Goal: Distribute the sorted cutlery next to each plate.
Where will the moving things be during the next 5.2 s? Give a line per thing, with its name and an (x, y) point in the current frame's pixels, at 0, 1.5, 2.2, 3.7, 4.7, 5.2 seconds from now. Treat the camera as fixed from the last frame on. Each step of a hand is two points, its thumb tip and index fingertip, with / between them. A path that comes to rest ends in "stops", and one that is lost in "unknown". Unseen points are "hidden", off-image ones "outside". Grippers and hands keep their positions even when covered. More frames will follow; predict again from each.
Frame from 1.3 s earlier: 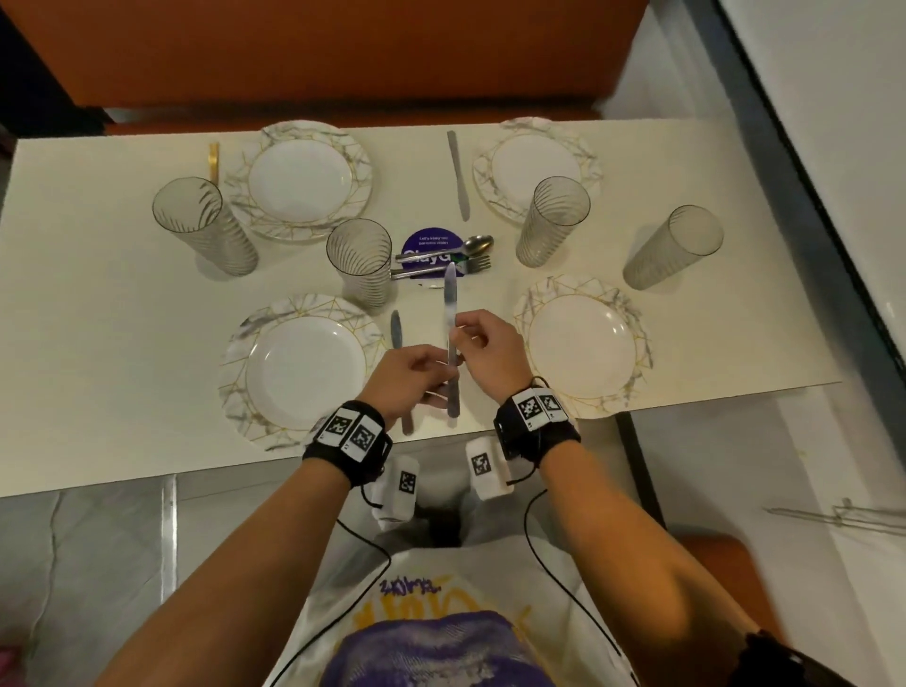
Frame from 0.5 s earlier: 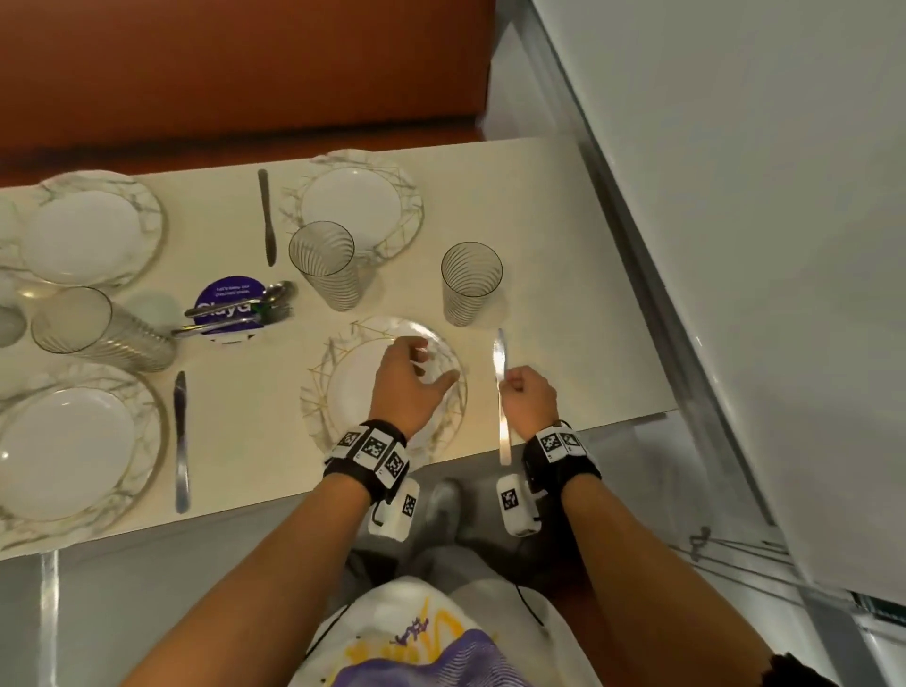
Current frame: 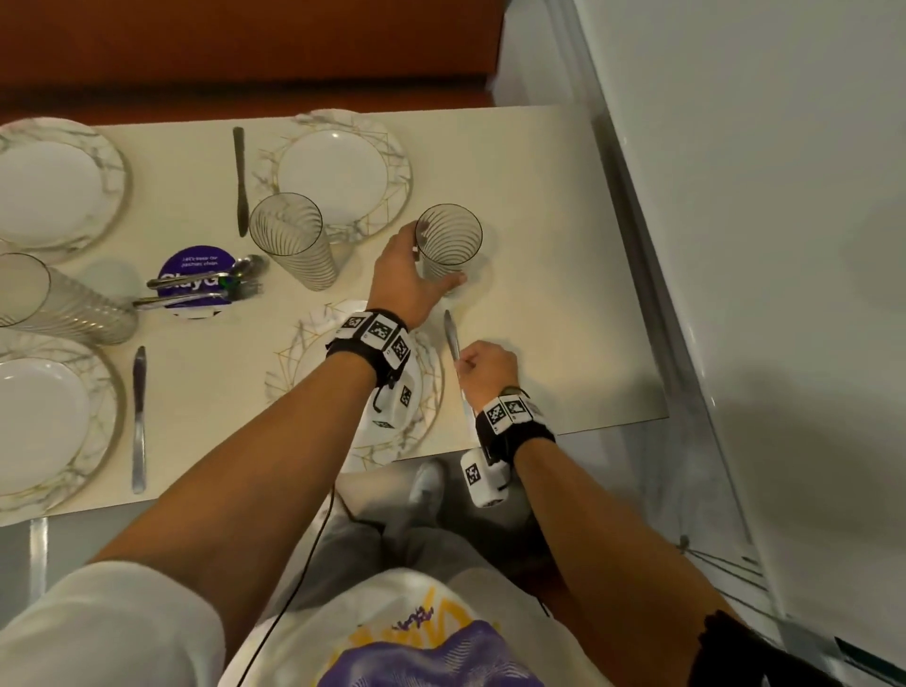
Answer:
silver spoon: (210, 273) (210, 273) (210, 273) (148, 201) (109, 404) (105, 387)
left hand: (465, 279)/(424, 233) (431, 370)/(410, 333) (217, 304)/(222, 299) (139, 220)/(160, 219) (99, 425)/(111, 425) (88, 408)/(102, 405)
right hand: (463, 365)/(456, 367) (450, 368)/(446, 332) (273, 316)/(255, 310) (147, 193)/(161, 184) (192, 392)/(200, 398) (206, 394)/(222, 370)

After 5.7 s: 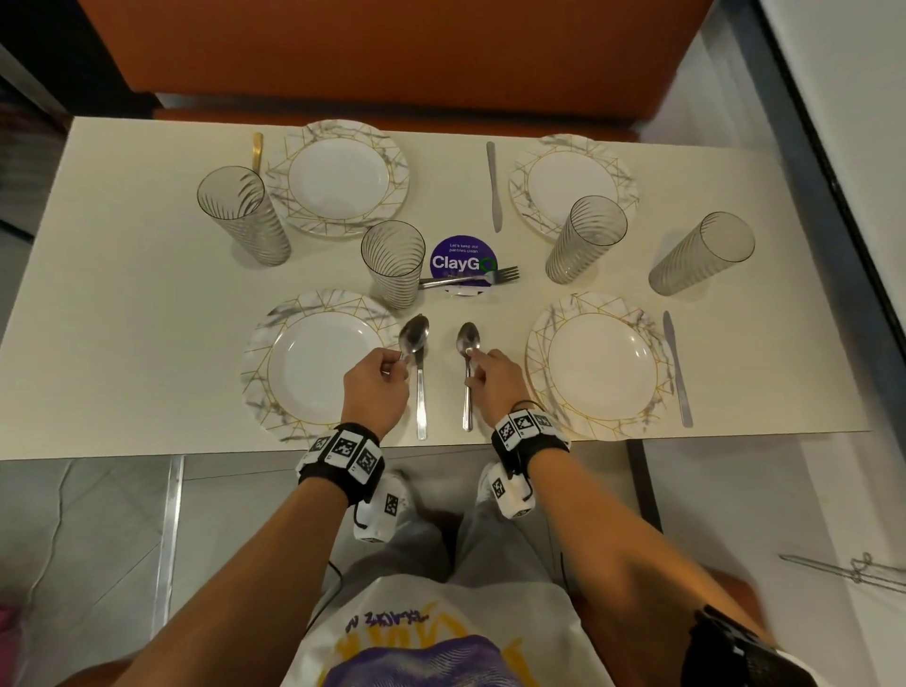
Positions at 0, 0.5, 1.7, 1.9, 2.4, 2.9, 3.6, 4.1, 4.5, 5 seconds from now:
silver spoon: (467, 373) (444, 370) (449, 364) stops
silver spoon: hidden hidden (558, 331) (649, 332) (708, 372) (706, 366) (707, 354) stops
silver spoon: (406, 346) (404, 345) (546, 331) (606, 331) (654, 338) (653, 336) (623, 336) (566, 287) (539, 173) (557, 109)
left hand: (397, 361)/(401, 361) (394, 359)/(399, 357) (545, 333)/(539, 333) (604, 329)/(599, 331) (652, 337)/(644, 338) (652, 334)/(645, 337) (625, 332)/(619, 338) (552, 313)/(548, 305) (525, 145)/(513, 150) (503, 109)/(502, 104)
right hand: (476, 378)/(468, 359) (449, 370)/(441, 362) (561, 319)/(559, 324) (650, 319)/(649, 322) (710, 353)/(702, 359) (703, 350)/(704, 360) (667, 309)/(664, 312) (583, 247)/(578, 254) (565, 211)/(564, 204) (572, 151)/(571, 150)

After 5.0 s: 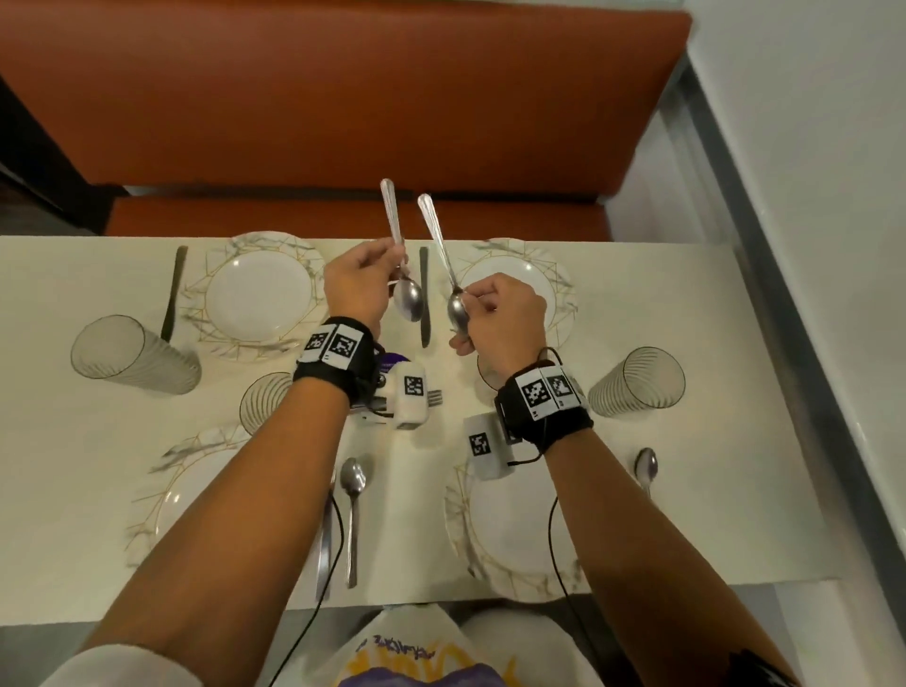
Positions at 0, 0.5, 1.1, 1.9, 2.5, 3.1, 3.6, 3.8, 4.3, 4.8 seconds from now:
silver spoon: (399, 255) (409, 296) (407, 292) (403, 286) stops
silver spoon: (444, 263) (498, 247) (496, 247) (513, 249) (477, 217) (225, 202) (51, 240) (80, 264) (147, 293) (147, 294)
left hand: (398, 253)/(399, 245) (404, 299)/(409, 296) (404, 290)/(397, 299) (429, 292)/(421, 263) (409, 247)/(409, 241) (201, 211)/(229, 206) (48, 252)/(53, 239) (75, 272)/(83, 263) (143, 298)/(148, 301) (140, 295)/(144, 301)
right hand: (467, 302)/(467, 300) (516, 275)/(517, 276) (514, 275)/(513, 274) (530, 277)/(529, 274) (500, 249)/(498, 251) (234, 254)/(241, 255) (98, 317)/(90, 310) (120, 315)/(103, 307) (141, 318)/(140, 312) (151, 318)/(145, 316)

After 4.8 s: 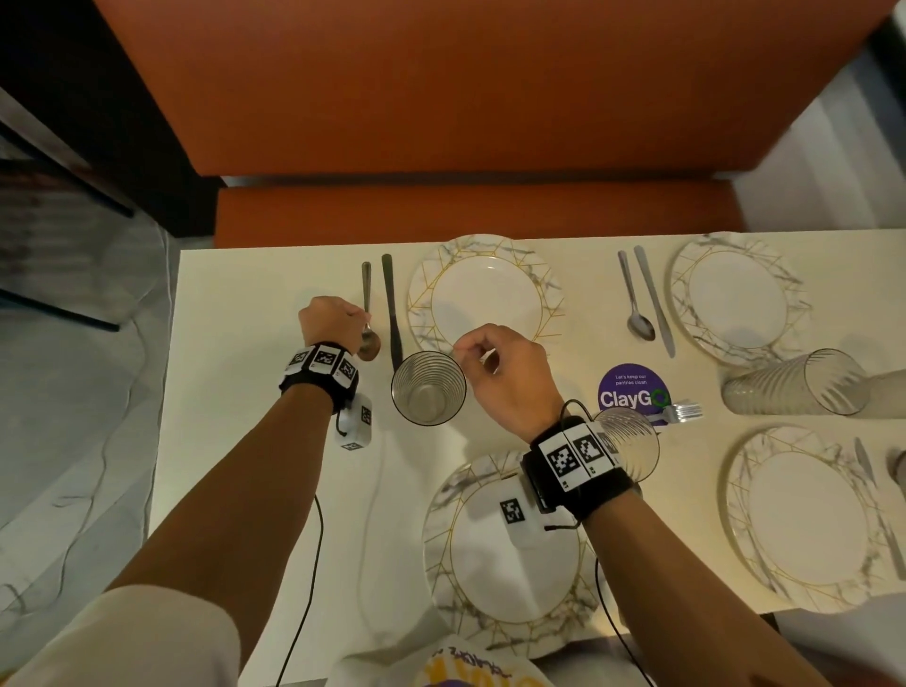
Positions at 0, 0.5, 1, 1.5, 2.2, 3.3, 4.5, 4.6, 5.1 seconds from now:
silver fork: (679, 414) (679, 414) hidden hidden (690, 405) (786, 330) (519, 542) (519, 544) (511, 545)
left hand: (363, 313)/(363, 319) (371, 281)/(370, 288) (522, 246)/(521, 254) (734, 350)/(726, 358) (685, 417)/(671, 406) (772, 348)/(755, 351) (401, 561)/(409, 561) (397, 561)/(404, 559) (401, 566)/(402, 573)
right hand: (467, 352)/(458, 350) (500, 353)/(491, 347) (677, 349)/(662, 340) (696, 409)/(684, 386) (702, 414)/(692, 395) (774, 317)/(750, 311) (509, 503)/(499, 504) (510, 507)/(499, 505) (505, 508)/(492, 508)

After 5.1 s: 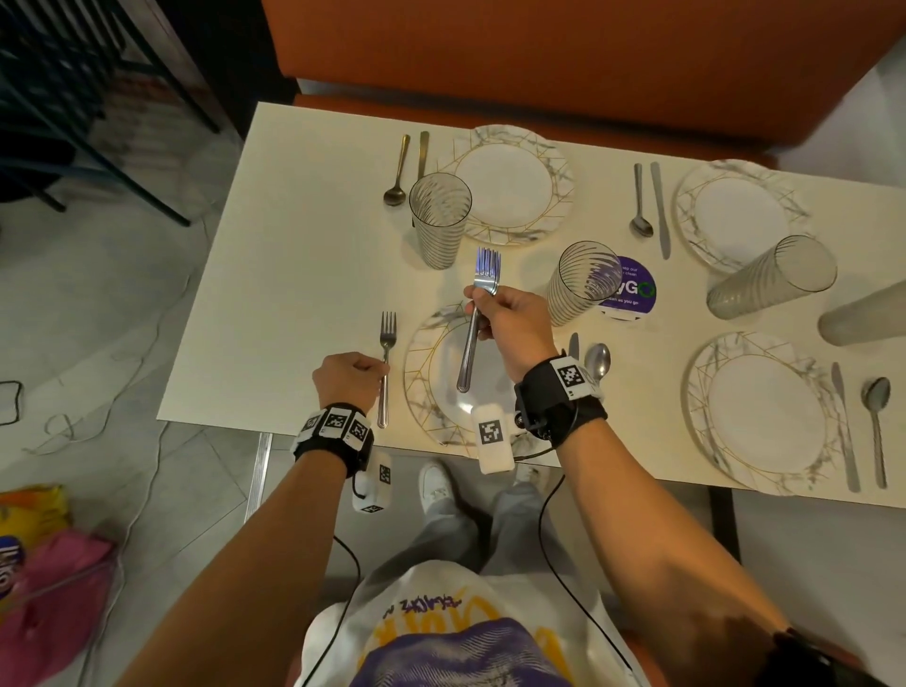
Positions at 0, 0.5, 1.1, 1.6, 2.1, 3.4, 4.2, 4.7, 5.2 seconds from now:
silver fork: hidden hidden hidden (746, 333) (668, 386) (660, 408) stops
silver fork: hidden hidden hidden hidden hidden hidden (699, 207) (636, 183) (588, 204)
silver fork: (476, 319) (480, 325) (625, 284) (779, 337) (771, 375) (775, 281) (692, 211) (627, 171) (605, 163)
left hand: (387, 366)/(386, 369) (380, 365)/(379, 368) (632, 259)/(611, 245) (765, 338)/(768, 324) (669, 385)/(679, 383) (771, 293)/(761, 289) (723, 171)/(689, 176) (643, 114)/(627, 136) (616, 115)/(610, 133)
right hand: (477, 294)/(467, 294) (480, 299)/(471, 306) (621, 253)/(613, 270) (779, 311)/(771, 307) (761, 352)/(758, 352) (790, 255)/(777, 252) (711, 225)/(707, 225) (638, 188)/(632, 193) (586, 209)/(590, 217)

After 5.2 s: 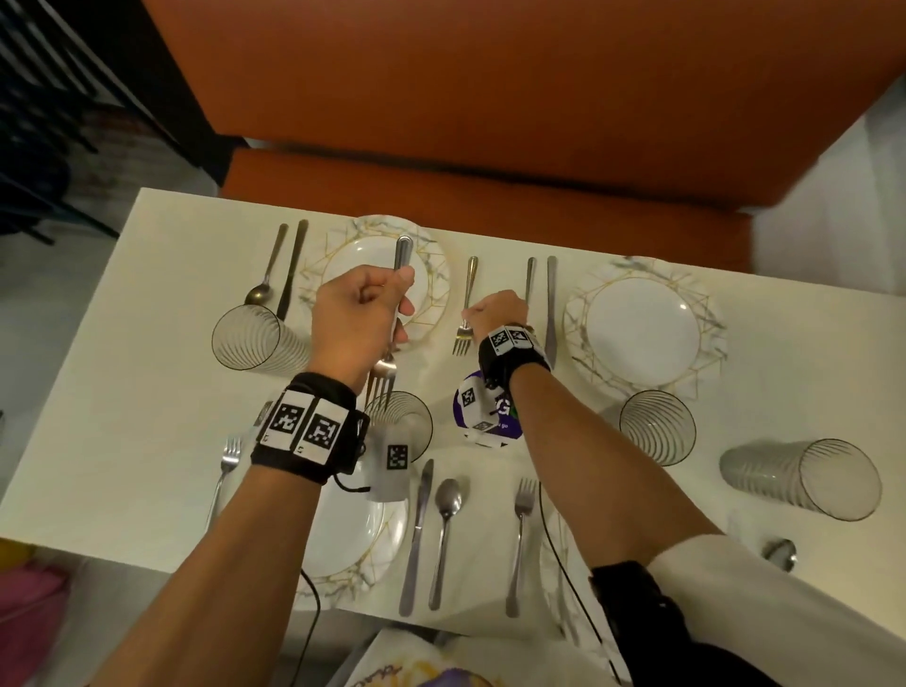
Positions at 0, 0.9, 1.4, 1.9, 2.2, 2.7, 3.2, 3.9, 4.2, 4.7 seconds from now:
silver fork: (391, 323) (428, 325) (579, 447) outside outside (772, 361) (750, 347) (743, 347) stops
left hand: (405, 269)/(405, 285) (440, 267)/(432, 284) (598, 389)/(580, 394) outside/(895, 413) (879, 374)/(883, 382) (788, 346)/(796, 343) (782, 352)/(787, 346) (769, 365)/(777, 361) (806, 400)/(805, 398) (790, 450)/(767, 462)
right hand: (463, 313)/(470, 319) (480, 294)/(469, 304) (581, 470)/(578, 455) outside outside (768, 373)/(764, 373) (746, 359)/(748, 361) (757, 362)/(755, 363) (833, 364)/(816, 363) (835, 447)/(785, 465)

